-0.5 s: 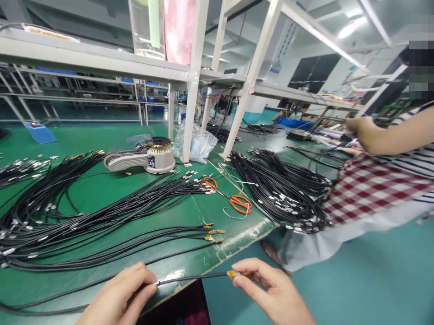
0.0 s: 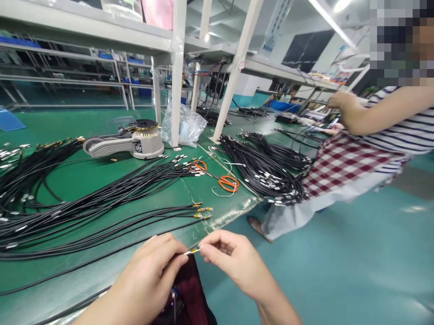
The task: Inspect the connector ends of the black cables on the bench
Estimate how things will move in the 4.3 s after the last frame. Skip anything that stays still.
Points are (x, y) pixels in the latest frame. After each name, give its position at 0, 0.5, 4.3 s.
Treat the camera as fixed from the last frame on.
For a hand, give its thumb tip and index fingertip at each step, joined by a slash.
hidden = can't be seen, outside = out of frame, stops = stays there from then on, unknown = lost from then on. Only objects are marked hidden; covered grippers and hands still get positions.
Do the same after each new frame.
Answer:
black cable with yellow-tagged connector: (68, 312) (42, 322) hidden
left hand: (186, 253)/(188, 262) (188, 257)/(188, 270) outside
right hand: (200, 246)/(199, 251) (199, 250)/(198, 255) (7, 306)/outside

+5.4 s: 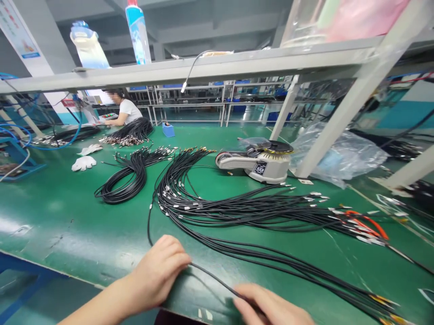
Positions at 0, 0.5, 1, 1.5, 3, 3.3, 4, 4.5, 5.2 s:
black cable with yellow-tagged connector: (149, 237) (173, 250) (167, 268) (172, 236) (195, 233) (194, 231) (189, 233) (151, 269) hidden
left hand: (183, 268)/(193, 269) (219, 289)/(223, 300) (238, 307)/(245, 317) outside outside outside outside (224, 309)/(238, 293) (179, 189)/(184, 188)

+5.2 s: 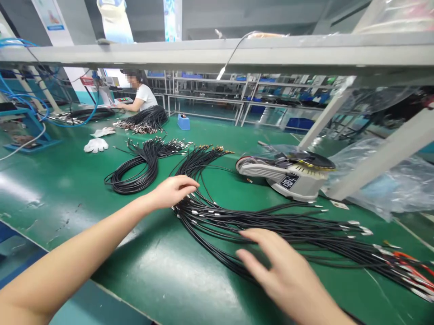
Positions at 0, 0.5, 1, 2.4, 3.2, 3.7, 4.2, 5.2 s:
black cable with yellow-tagged connector: hidden hidden (189, 226) (184, 222) (170, 207) (192, 235) (244, 296) outside
bundle of long black cables with white labels: (217, 218) (203, 216) (207, 201) (207, 212) stops
left hand: (196, 192)/(200, 191) (163, 203)/(173, 208) (174, 207)/(177, 211) (174, 203)/(179, 205) (164, 199)/(171, 202) (167, 204)/(169, 207) unknown
right hand: (247, 251)/(244, 231) (205, 223)/(201, 208) (210, 194)/(206, 192) (197, 227)/(187, 215) (174, 206)/(173, 210) outside unknown

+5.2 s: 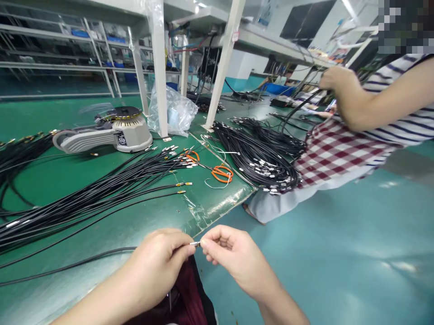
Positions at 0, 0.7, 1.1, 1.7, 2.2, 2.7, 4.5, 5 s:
black cable with yellow-tagged connector: (47, 273) outside (31, 223) hidden hidden hidden hidden hidden
black cable with yellow-tagged connector: hidden hidden (93, 231) (93, 231) (90, 232) (96, 241) (87, 244) (100, 236)
bundle of long black cables with white labels: (37, 221) (37, 221) (37, 221) (24, 225) (5, 214) (11, 216) (25, 224) (25, 224)
left hand: (195, 243)/(196, 260) (192, 263)/(190, 270) outside outside outside outside (71, 267)/(79, 262) (162, 240)/(169, 241)
right hand: (201, 241)/(202, 248) (192, 261)/(190, 260) (160, 122)/(158, 134) outside outside outside unknown

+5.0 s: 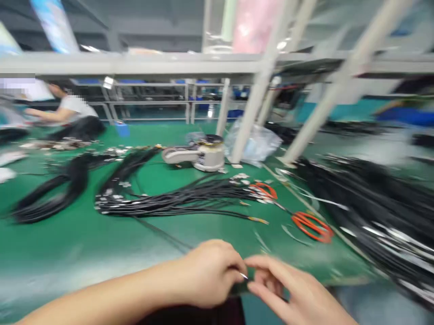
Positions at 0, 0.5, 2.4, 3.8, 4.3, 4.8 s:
black cable with yellow-tagged connector: (159, 232) (141, 228) (138, 223) hidden hidden hidden
left hand: (240, 275)/(245, 280) (266, 281)/(269, 290) (176, 244)/(187, 231) (118, 215)/(125, 198) (100, 219)/(110, 211) (104, 207)/(117, 199)
right hand: (253, 283)/(243, 271) (310, 310)/(304, 313) (335, 238)/(331, 240) unknown

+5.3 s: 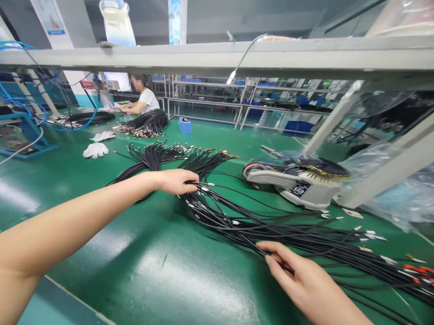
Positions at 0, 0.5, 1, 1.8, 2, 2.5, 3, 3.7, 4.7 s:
bundle of long black cables with white labels: (224, 221) (222, 220) (218, 212) (213, 214) (212, 214) (213, 214) (213, 219) (220, 226) (212, 231)
black cable with yellow-tagged connector: hidden hidden hidden hidden hidden hidden hidden (202, 231) (177, 251)
left hand: (198, 192)/(195, 190) (183, 198)/(187, 200) (187, 189)/(189, 189) (183, 199)/(188, 195) (184, 193)/(191, 192) (190, 196)/(194, 196) (191, 213)/(198, 213) (180, 230)/(195, 219) (163, 244)/(165, 249)
right hand: (266, 255)/(258, 249) (247, 237)/(241, 231) (238, 204)/(231, 207) (232, 206)/(227, 207) (230, 212)/(225, 212) (228, 213)/(222, 214) (225, 217)/(222, 211) (225, 249)/(220, 229) (199, 230)/(206, 224)

